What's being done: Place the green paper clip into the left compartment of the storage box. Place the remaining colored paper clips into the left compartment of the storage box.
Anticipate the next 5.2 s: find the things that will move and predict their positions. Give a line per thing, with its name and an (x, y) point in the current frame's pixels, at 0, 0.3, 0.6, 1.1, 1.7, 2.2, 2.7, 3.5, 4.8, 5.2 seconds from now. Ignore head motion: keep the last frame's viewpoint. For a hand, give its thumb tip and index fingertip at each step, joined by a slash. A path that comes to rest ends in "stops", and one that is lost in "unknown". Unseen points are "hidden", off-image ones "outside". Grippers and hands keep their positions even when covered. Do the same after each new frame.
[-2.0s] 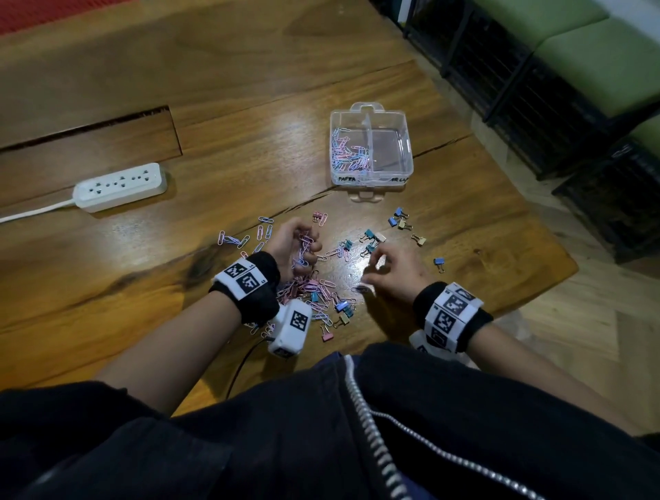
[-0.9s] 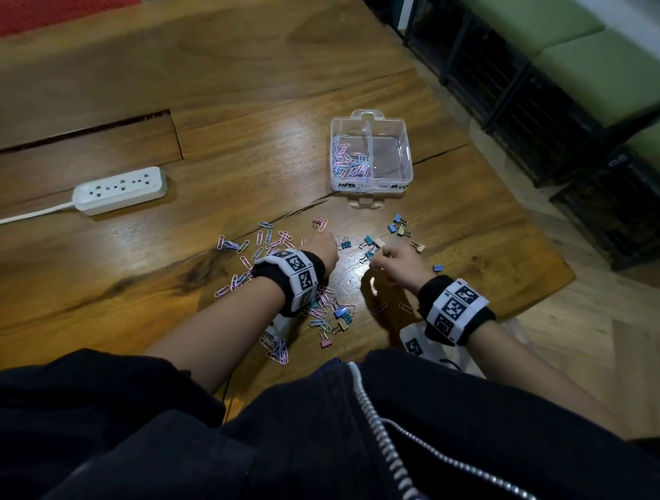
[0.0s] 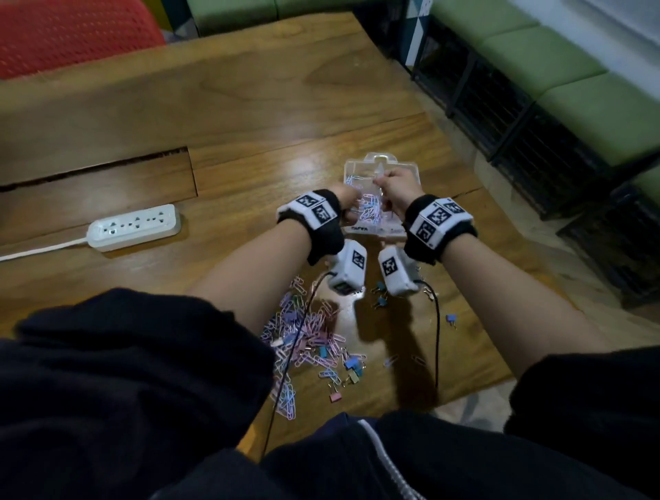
green paper clip: hidden hidden hidden (380, 295) (359, 204) stops
bunch of pink and blue paper clips: hidden hidden hidden hidden hidden hidden (314, 323) (304, 314) (320, 334) hidden
blue binder clip: (352, 363) (352, 363) (352, 363) (352, 363) (352, 363) (352, 363) (352, 363) (353, 351) (358, 350) (361, 351)
left hand: (356, 198)/(357, 201) (369, 174)/(381, 184) (355, 205)/(364, 205) (337, 282)/(337, 272) (353, 293)/(358, 291) (331, 280)/(335, 288) (324, 347)/(323, 320) (310, 297)/(315, 306) (339, 322)/(331, 327) (336, 303)/(327, 325)
right hand: (375, 181)/(376, 184) (363, 175)/(352, 181) (366, 182)/(362, 182) (388, 300)/(383, 298) (384, 220)/(371, 216) (408, 360)/(402, 349) (378, 364)/(374, 343) (357, 335)/(354, 328) (388, 322)/(378, 326) (354, 353)/(369, 337)

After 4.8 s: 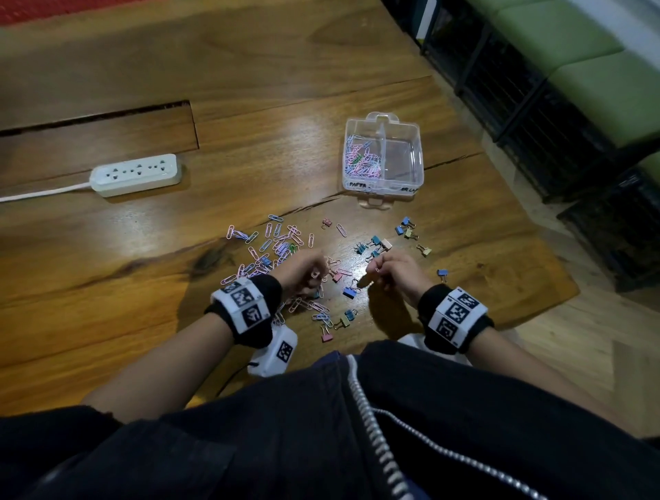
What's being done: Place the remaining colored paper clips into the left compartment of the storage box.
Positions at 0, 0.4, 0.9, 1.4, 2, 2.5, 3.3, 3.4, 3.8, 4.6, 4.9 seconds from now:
bunch of pink and blue paper clips: (315, 276) hidden hidden hidden (297, 254) hidden hidden hidden hidden (300, 245) hidden
blue binder clip: (350, 292) (353, 295) hidden hidden hidden hidden (389, 282) stops
pink binder clip: (336, 277) (336, 277) (336, 277) (336, 277) (336, 277) (336, 277) (336, 277) (336, 277) (342, 278) (365, 280) (373, 281)
left hand: (333, 266)/(325, 269) (331, 249)/(322, 267) (330, 275)/(311, 253) (320, 253)/(314, 265) (307, 270)/(302, 253) (322, 265)/(307, 260) (328, 284)/(312, 264) (327, 280)/(312, 266) (327, 274)/(315, 263) (311, 243)/(306, 231) (332, 248)/(320, 241)
right hand: (381, 271)/(371, 272) (346, 299)/(361, 284) (352, 285)/(357, 266) (345, 281)/(347, 270) (358, 246)/(349, 241) (339, 272)/(341, 258) (346, 249)/(350, 252) (347, 244)/(350, 242) (330, 261)/(349, 260) (337, 260)/(338, 252) (354, 242)/(350, 238)

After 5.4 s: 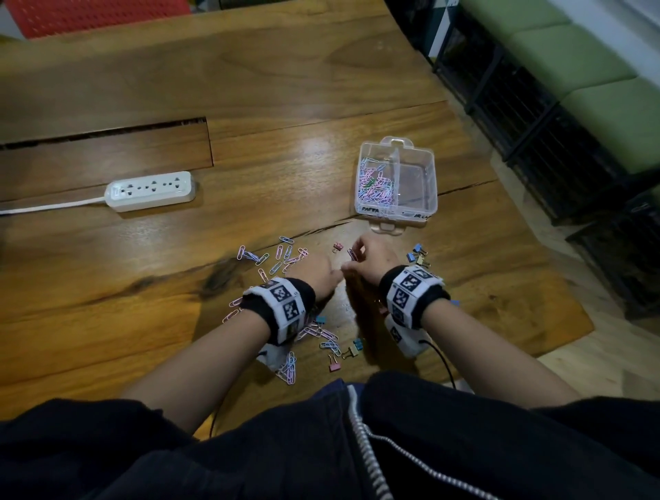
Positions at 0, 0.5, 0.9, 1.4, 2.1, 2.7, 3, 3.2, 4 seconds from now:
small bunch of paper clips: (354, 255) (367, 251) (378, 248) (381, 177) (377, 190) hidden hidden hidden hidden
left hand: (337, 267)/(325, 278) (318, 247)/(320, 258) (318, 257)/(315, 263) (321, 272)/(315, 273) (395, 160)/(395, 162) (286, 266)/(288, 233) (316, 275)/(314, 257) (316, 282)/(324, 281) (278, 278)/(291, 281)
right hand: (342, 264)/(352, 254) (351, 272)/(355, 266) (375, 239)/(379, 242) (389, 167)/(380, 167) (393, 251)/(389, 246) (381, 265)/(375, 248) (385, 263)/(383, 261) (375, 267)/(379, 260) (321, 287)/(320, 276)

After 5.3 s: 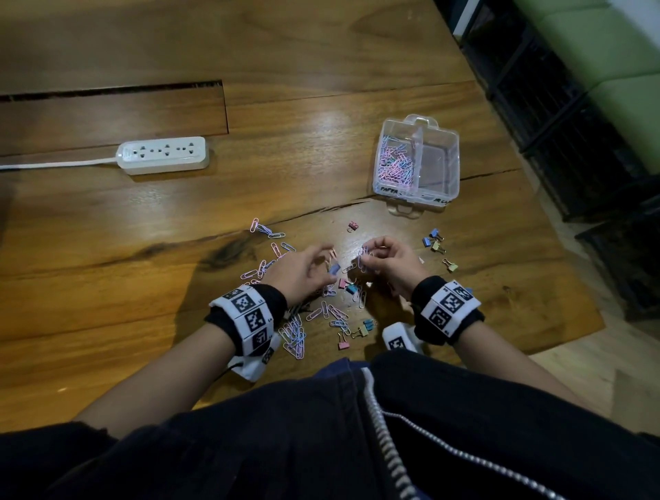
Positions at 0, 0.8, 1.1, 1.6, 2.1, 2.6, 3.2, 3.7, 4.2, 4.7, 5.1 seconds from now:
bunch of mixed color paper clips: hidden hidden (308, 287) hidden hidden hidden (300, 293) (304, 291) (309, 289) (308, 274) (307, 261)
small bunch of pink paper clips: (363, 256) (378, 270) hidden hidden hidden hidden hidden hidden (382, 285) (384, 269) (385, 256)
teal binder clip: (352, 289) (352, 289) (359, 296) (359, 274) stops
left hand: (339, 274)/(333, 245) (340, 280)/(328, 281) (323, 272)/(324, 275) (343, 281)/(335, 295) (352, 316)/(341, 298) (358, 318)/(347, 300) (320, 261)/(319, 278) (328, 305)/(326, 282) (313, 271)/(314, 281) (338, 299)/(307, 273) (326, 282)/(316, 282)
right hand: (362, 261)/(365, 251) (371, 250)/(366, 260) (373, 278)/(365, 278) (382, 276)/(369, 277) (359, 293)/(364, 288) (380, 272)/(375, 265) (330, 307)/(341, 292) (339, 299)/(344, 297) (373, 272)/(369, 279) (354, 307)/(365, 308) (378, 242)/(368, 240)

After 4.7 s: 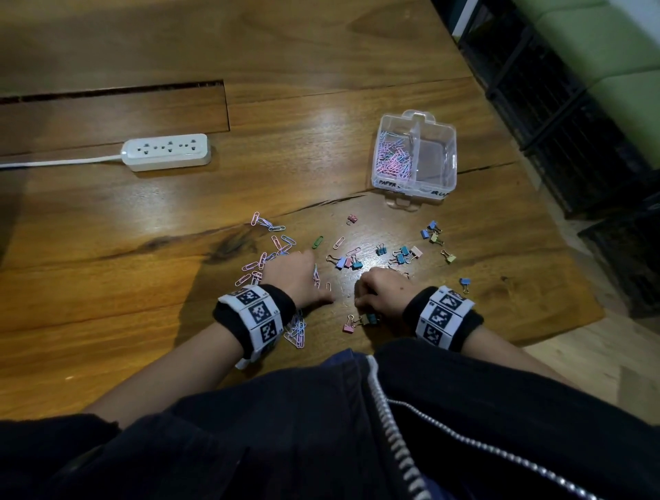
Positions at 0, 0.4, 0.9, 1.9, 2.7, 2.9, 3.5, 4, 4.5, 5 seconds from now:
bunch of mixed color paper clips: (308, 264) (307, 251) (306, 235) hidden (375, 154) (398, 153) (393, 159) stops
small bunch of pink paper clips: (382, 259) (383, 247) (386, 244) (393, 237) (407, 153) (400, 165) hidden hidden hidden hidden
left hand: (338, 290)/(307, 264) (325, 273)/(316, 274) (316, 232)/(315, 248) (330, 230)/(312, 235) (378, 144)/(377, 138) (408, 128)/(413, 128) (278, 216)/(283, 202) (284, 281)/(281, 252) (303, 278)/(299, 272) (293, 253)/(306, 264)
right hand: (354, 298)/(364, 298) (376, 234)/(366, 231) (347, 252)/(342, 235) (384, 227)/(375, 218) (408, 139)/(395, 149) (418, 178)/(408, 172) (339, 269)/(333, 265) (307, 291)/(291, 256) (319, 279)/(325, 267) (342, 256)/(351, 251)

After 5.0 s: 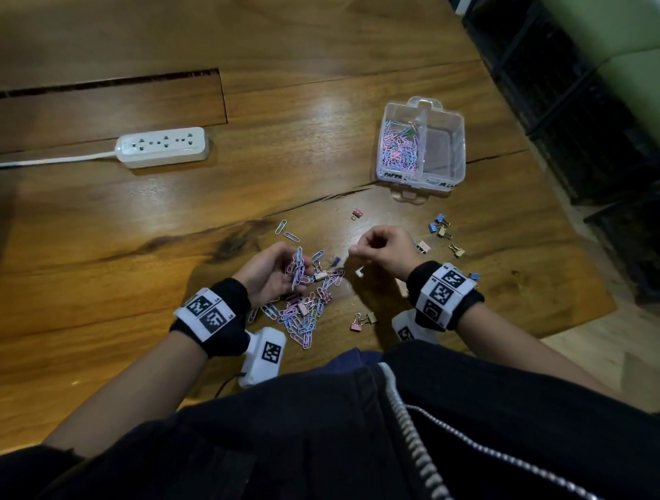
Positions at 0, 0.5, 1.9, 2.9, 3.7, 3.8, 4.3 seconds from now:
handful of pastel paper clips: (296, 268) (286, 277) hidden (296, 283) (288, 286) (287, 286) (282, 288)
left hand: (298, 251)/(311, 263) (285, 260)/(304, 263) (354, 304)/(343, 285) (307, 272)/(307, 270) (315, 303)/(305, 301) (315, 297)/(307, 301) (288, 266)/(297, 270)
right hand: (348, 254)/(357, 248) (342, 278)/(337, 266) (353, 298)/(355, 277) (367, 268)/(358, 274) (351, 270)/(339, 271) (349, 267)/(345, 265) (348, 295)/(328, 289)

